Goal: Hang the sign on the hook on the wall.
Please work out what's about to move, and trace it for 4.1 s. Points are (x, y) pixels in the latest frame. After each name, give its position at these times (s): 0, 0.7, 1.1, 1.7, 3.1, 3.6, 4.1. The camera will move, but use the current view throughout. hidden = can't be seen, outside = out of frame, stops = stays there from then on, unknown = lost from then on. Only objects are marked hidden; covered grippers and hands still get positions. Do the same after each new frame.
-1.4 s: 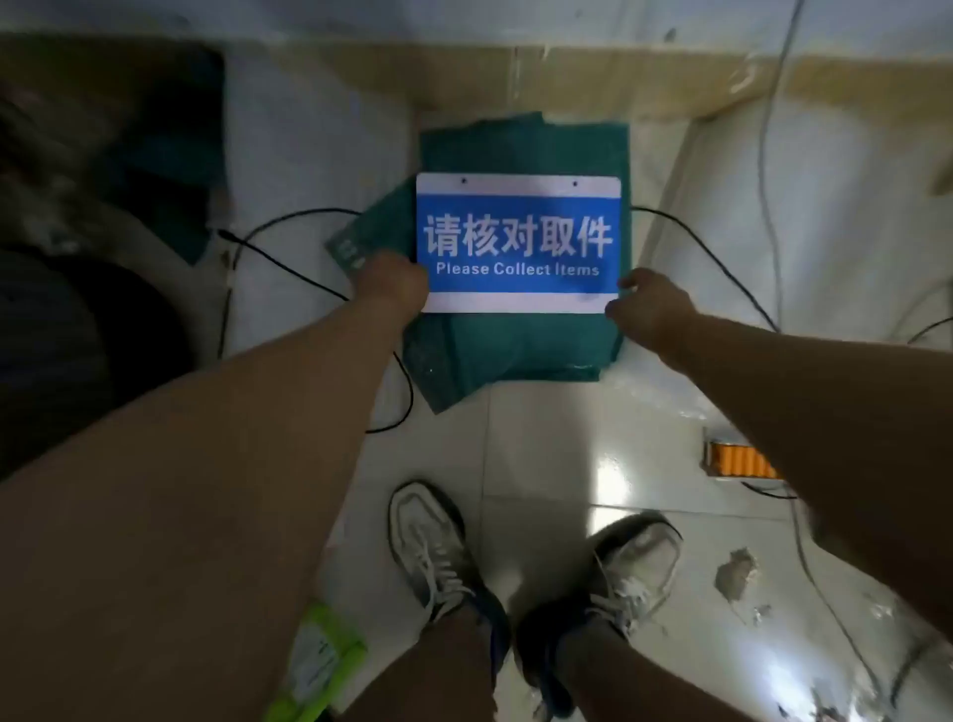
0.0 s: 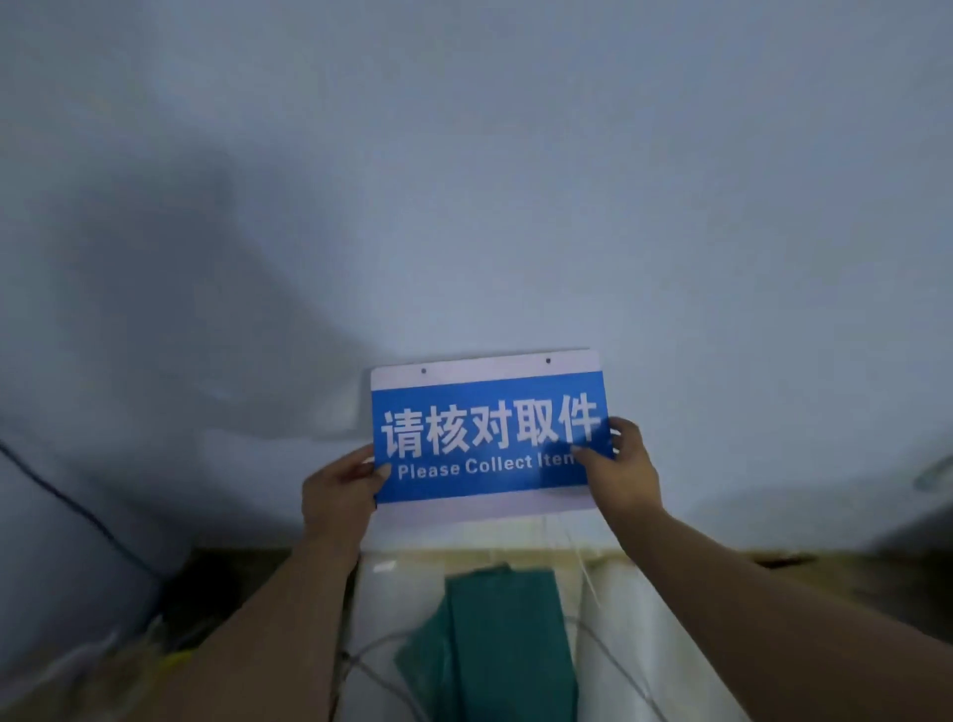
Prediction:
blue and white sign: (490, 436) hidden hidden hidden hidden hidden outside

